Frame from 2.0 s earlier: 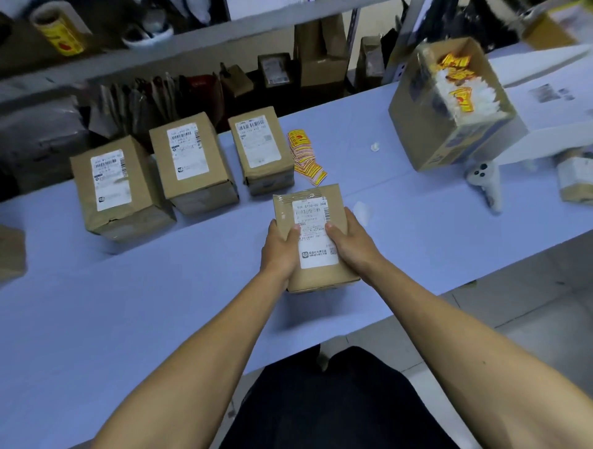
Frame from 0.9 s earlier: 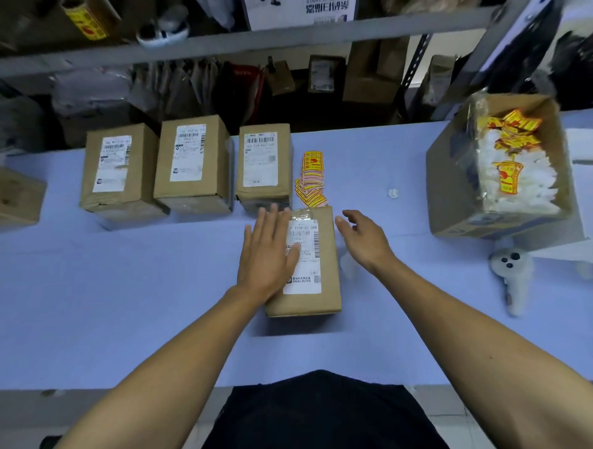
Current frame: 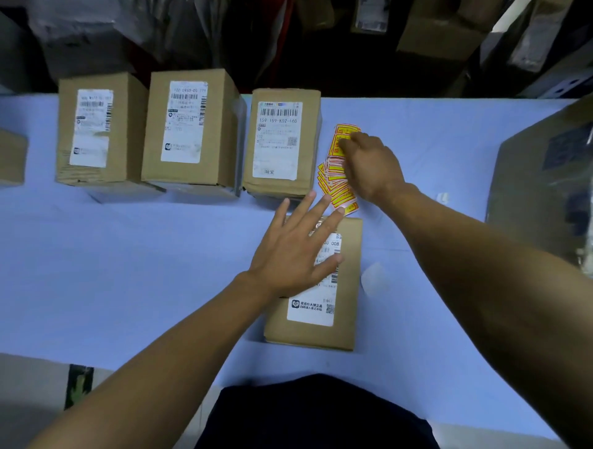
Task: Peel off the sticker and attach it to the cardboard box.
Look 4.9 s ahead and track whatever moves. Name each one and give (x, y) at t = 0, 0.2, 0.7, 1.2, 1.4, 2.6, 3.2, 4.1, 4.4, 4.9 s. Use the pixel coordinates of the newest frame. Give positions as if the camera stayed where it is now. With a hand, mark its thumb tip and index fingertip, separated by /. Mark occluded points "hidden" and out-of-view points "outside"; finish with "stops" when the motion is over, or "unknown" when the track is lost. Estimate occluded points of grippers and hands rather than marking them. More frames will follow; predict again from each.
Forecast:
yellow fragile sticker: (344, 140) (345, 144) (343, 150) (342, 159) (345, 183) (302, 256) (293, 284) (287, 295) (283, 304) (286, 290)
left hand: (339, 251)/(337, 208) (339, 252)/(337, 209) (338, 253)/(336, 210) (339, 255)/(336, 211) (334, 240)/(329, 210) (261, 240)/(285, 262) (284, 284)/(288, 285) (281, 302)/(285, 298) (277, 307)/(281, 307) (286, 320)/(279, 300)
right hand: (350, 163)/(347, 141) (353, 165)/(352, 156) (358, 175)/(356, 171) (354, 153)/(348, 157) (358, 188)/(355, 187) (317, 278)/(311, 277) (297, 288)/(300, 273) (311, 301)/(307, 304) (306, 311)/(299, 320) (303, 308)/(298, 321)

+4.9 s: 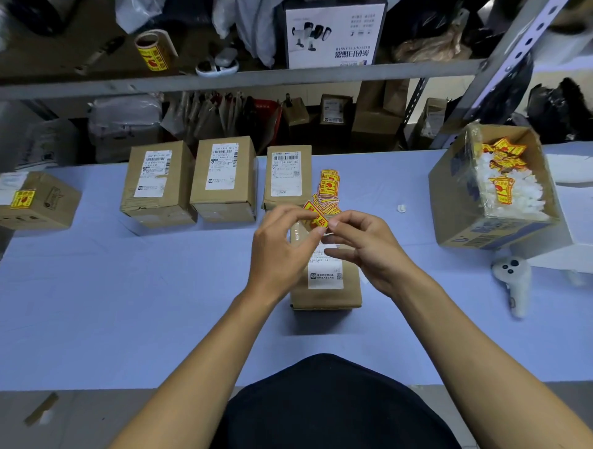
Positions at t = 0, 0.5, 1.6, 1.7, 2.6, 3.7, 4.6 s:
yellow fragile sticker: (316, 217) (320, 231) (325, 231) (326, 231) (325, 237) (331, 250) (320, 235)
left hand: (320, 226)/(315, 214) (320, 229)/(323, 218) (322, 226)/(327, 221) (321, 227)/(326, 224) (311, 232)/(318, 232) (320, 247)/(325, 244) (314, 237)/(315, 236)
right hand: (328, 223)/(326, 227) (326, 226)/(322, 228) (328, 225)/(325, 233) (325, 224)/(325, 234) (386, 253)/(385, 262) (353, 256)/(350, 252) (332, 247)/(334, 232)

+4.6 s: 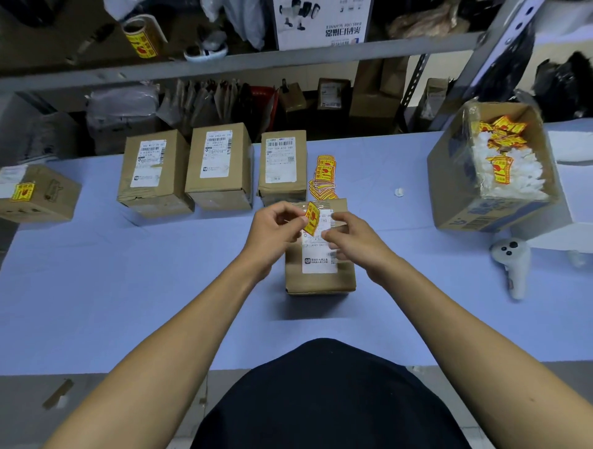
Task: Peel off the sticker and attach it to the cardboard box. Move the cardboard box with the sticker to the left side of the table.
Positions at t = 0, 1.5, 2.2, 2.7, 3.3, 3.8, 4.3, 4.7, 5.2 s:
cardboard box with shipping label: (319, 248) (319, 248) (319, 248) (319, 248) (319, 248) (319, 246) (319, 245) (318, 246) (266, 267)
yellow fragile sticker: (311, 218) (340, 272) (341, 276) (343, 276) (344, 277) (344, 273) (343, 278) (343, 280) (300, 296)
left hand: (305, 221)/(305, 219) (326, 269)/(329, 275) (329, 269)/(327, 279) (332, 269)/(327, 277) (333, 269)/(316, 274) (298, 258)/(296, 251) (304, 242)/(297, 237) (302, 243)/(298, 237) (246, 267)/(245, 257)
right hand: (324, 231)/(327, 217) (349, 268)/(351, 271) (346, 271)/(357, 264) (350, 272)/(360, 271) (349, 271)/(360, 270) (330, 277)/(341, 253) (331, 233)/(338, 230) (332, 231)/(339, 229) (275, 248)/(289, 237)

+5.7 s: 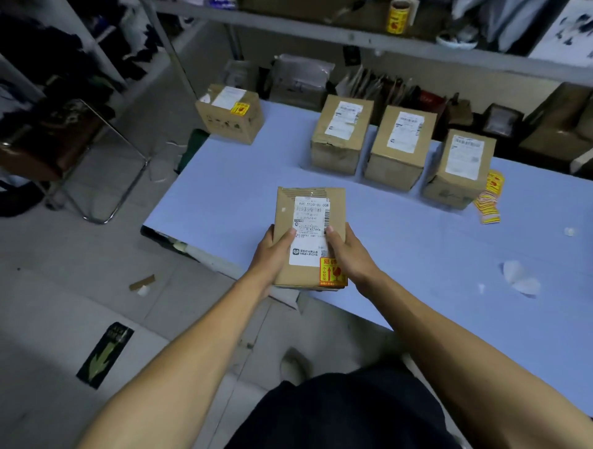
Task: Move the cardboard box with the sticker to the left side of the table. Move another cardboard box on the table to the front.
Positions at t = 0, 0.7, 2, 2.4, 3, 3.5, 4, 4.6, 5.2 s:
cardboard box with shipping label: (310, 238) (270, 169) (288, 126) (286, 121) stops
cardboard box with crumpled edge: (341, 132) (341, 132) (341, 132) (341, 132) (340, 126) (342, 136) (340, 140) (327, 170) (339, 203)
yellow fragile sticker: (333, 272) (285, 190) (290, 141) (288, 133) stops
left hand: (295, 230)/(294, 226) (253, 149)/(256, 151) (274, 102)/(274, 113) (272, 101)/(273, 101) (317, 117)/(323, 105) (342, 110)/(337, 93) (344, 113)/(331, 94) (329, 145)/(315, 119) (340, 177)/(332, 144)
right hand: (325, 223)/(327, 224) (281, 152)/(284, 159) (294, 105)/(302, 115) (291, 98)/(301, 102) (341, 123)/(355, 112) (352, 111)/(371, 115) (352, 109)/(359, 116) (341, 143)/(345, 146) (353, 180)/(358, 180)

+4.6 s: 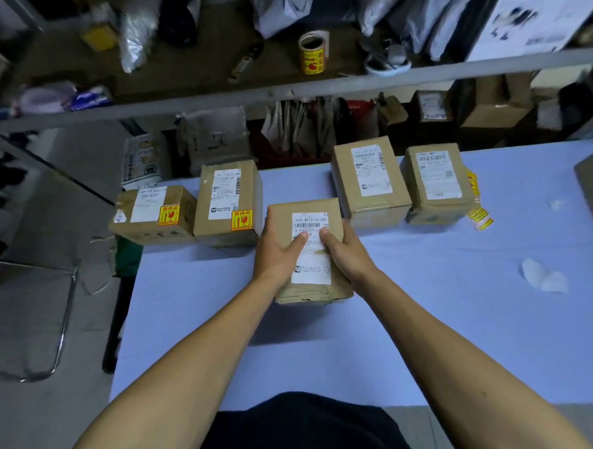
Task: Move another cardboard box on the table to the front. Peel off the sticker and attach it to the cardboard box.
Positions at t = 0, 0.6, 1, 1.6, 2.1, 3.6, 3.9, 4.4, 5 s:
cardboard box with crumpled edge: (309, 252) (350, 299) (396, 299) (467, 273) (462, 268) (467, 270) stops
yellow fragile sticker: hidden hidden hidden hidden hidden (481, 191) (508, 195) (520, 233) (504, 249)
left hand: (305, 234)/(272, 206) (346, 285)/(314, 241) (399, 285)/(372, 243) (480, 253)/(442, 224) (472, 246)/(430, 222) (485, 242)/(465, 216) (486, 236)/(469, 215) (511, 231)/(524, 242) (484, 235)/(490, 248)
right hand: (320, 230)/(321, 223) (368, 291)/(368, 278) (424, 287)/(422, 272) (505, 247)/(489, 241) (499, 240)/(483, 233) (488, 191)/(488, 195) (521, 192)/(511, 191) (534, 229)/(526, 221) (521, 255)/(517, 257)

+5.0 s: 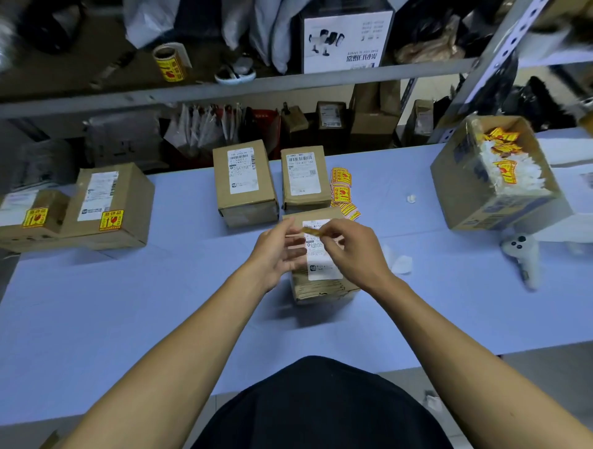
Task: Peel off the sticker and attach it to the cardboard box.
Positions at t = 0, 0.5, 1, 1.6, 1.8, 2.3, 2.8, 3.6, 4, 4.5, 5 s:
yellow fragile sticker: (312, 231) (308, 238) (292, 249) (289, 248) (284, 251) (285, 253) (304, 241) (304, 247) (302, 246) (303, 249) (311, 233)
left hand: (298, 220)/(303, 231) (299, 238)/(299, 239) (293, 243)/(294, 237) (284, 246)/(288, 244) (289, 242)/(293, 245) (291, 243)/(295, 247) (303, 239)/(307, 229) (304, 240)/(307, 232) (301, 242)/(302, 228) (302, 242)/(303, 229) (306, 243)/(310, 239)
right hand: (325, 236)/(321, 237) (313, 243)/(313, 239) (305, 254)/(307, 254) (305, 242)/(305, 246) (300, 245)/(300, 250) (299, 244)/(299, 248) (307, 234)/(304, 241) (310, 235)/(305, 241) (310, 235)/(304, 242) (312, 238)/(305, 245) (309, 236)/(310, 246)

